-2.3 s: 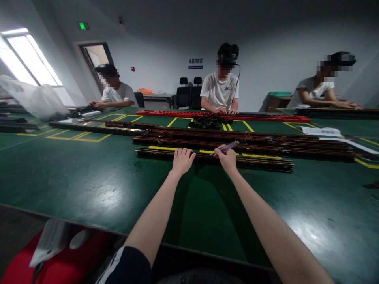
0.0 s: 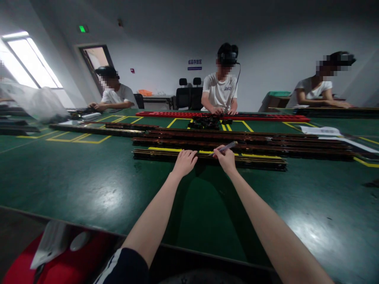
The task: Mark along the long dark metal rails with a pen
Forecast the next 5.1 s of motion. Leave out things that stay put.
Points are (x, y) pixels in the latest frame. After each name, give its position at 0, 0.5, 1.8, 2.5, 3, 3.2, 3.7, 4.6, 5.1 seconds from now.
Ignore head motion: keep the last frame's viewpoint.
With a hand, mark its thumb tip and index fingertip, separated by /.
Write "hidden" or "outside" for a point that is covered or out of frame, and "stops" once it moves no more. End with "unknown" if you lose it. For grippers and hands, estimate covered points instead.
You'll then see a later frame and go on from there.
bundle of long dark metal rails: (207, 159) (207, 158) (206, 158) (203, 159) (203, 159) (202, 159) (202, 159) (198, 159) (198, 159)

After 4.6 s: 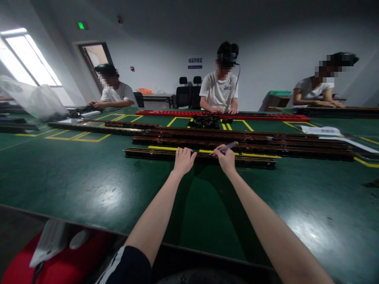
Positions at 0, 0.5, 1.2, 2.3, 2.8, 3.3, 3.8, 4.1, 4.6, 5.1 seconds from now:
bundle of long dark metal rails: (198, 158) (198, 158) (198, 158) (196, 157) (192, 157) (192, 157) (192, 157) (192, 157) (188, 157) (188, 157)

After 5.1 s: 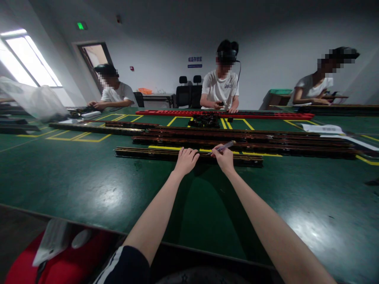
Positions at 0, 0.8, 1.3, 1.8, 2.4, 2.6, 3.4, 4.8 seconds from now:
grey marker pen: (224, 147) (232, 145) (231, 146) (229, 146) (223, 147) (223, 147) (228, 145) (228, 146)

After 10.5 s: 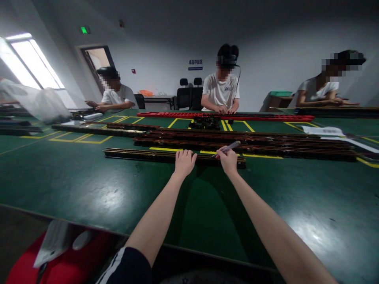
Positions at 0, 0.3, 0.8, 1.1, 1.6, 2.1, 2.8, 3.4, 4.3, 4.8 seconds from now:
grey marker pen: (229, 148) (226, 149) (233, 147) (232, 148) (231, 147) (232, 147) (235, 146) stops
right hand: (217, 150)/(217, 153) (213, 150)/(214, 153) (220, 149)/(220, 152) (220, 150)/(220, 152) (219, 150)/(220, 152) (219, 149)/(220, 153) (223, 149)/(223, 152) stops

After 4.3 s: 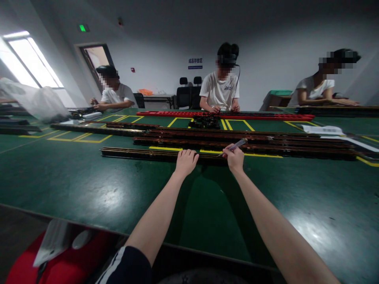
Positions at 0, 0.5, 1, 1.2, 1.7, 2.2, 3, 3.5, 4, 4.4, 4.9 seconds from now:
grey marker pen: (236, 145) (236, 145) (236, 145) (233, 145) (225, 148) (229, 147) (233, 146) (235, 146) stops
bundle of long dark metal rails: (172, 156) (172, 156) (172, 156) (169, 156) (164, 156) stops
right hand: (223, 149)/(224, 151) (223, 149)/(224, 150) (224, 148)/(224, 150) (220, 149)/(221, 151) (213, 150)/(214, 152) (216, 148)/(217, 151) (218, 147)/(220, 150) (220, 147)/(222, 150) (225, 148)/(225, 150) stops

